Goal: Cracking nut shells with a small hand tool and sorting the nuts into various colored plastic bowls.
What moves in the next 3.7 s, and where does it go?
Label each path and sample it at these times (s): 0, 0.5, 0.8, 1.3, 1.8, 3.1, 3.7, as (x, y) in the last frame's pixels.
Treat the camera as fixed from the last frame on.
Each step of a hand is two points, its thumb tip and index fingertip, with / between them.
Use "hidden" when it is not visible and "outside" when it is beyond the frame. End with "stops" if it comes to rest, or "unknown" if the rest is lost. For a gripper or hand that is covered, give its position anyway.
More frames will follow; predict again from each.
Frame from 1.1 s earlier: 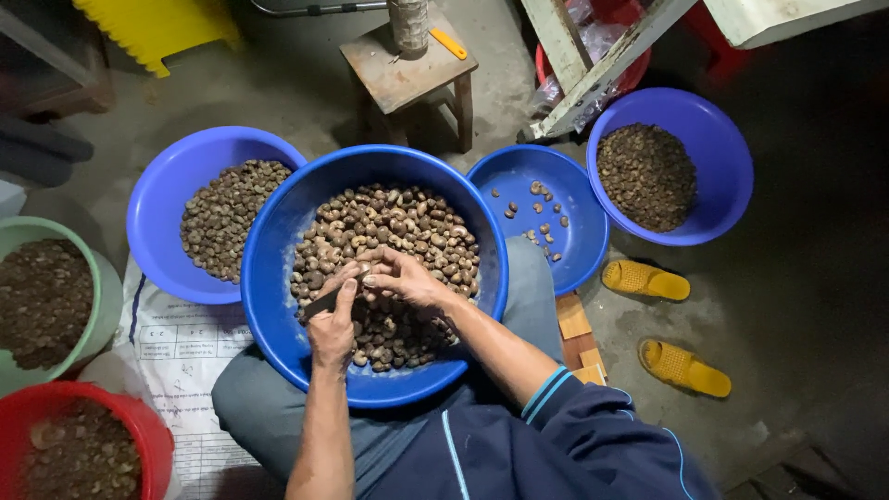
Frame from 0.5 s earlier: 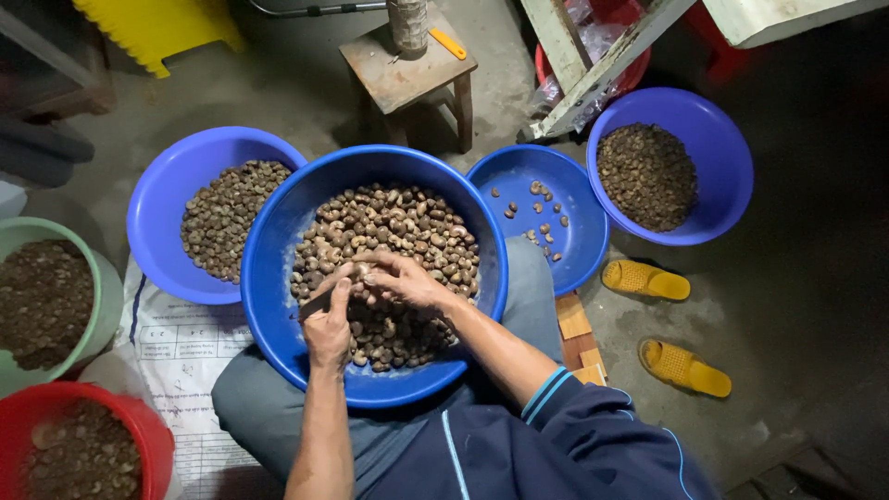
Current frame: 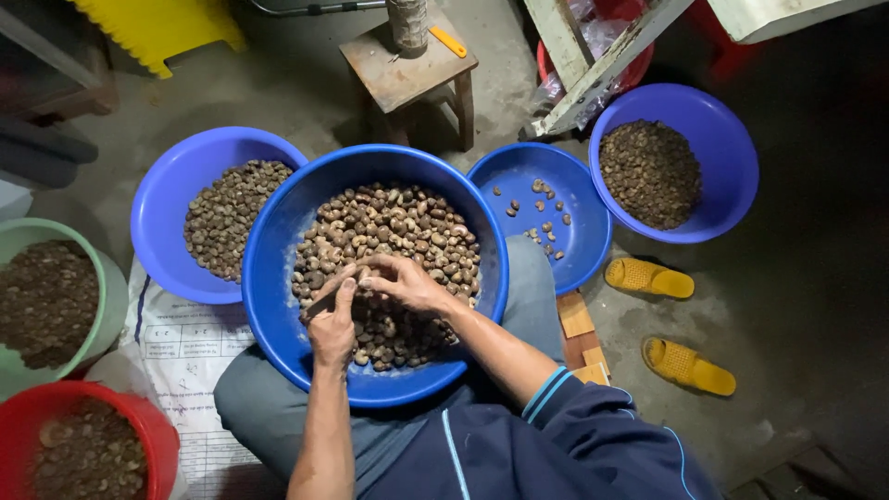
brown cashew nut: (361, 275) (362, 277) (417, 231) hidden hidden hidden hidden
right hand: (367, 284)/(360, 264) (367, 281)/(363, 266) (411, 247)/(409, 217) (508, 203)/(512, 181) (386, 280)/(380, 276) (369, 282)/(361, 266) (369, 282)/(359, 266)

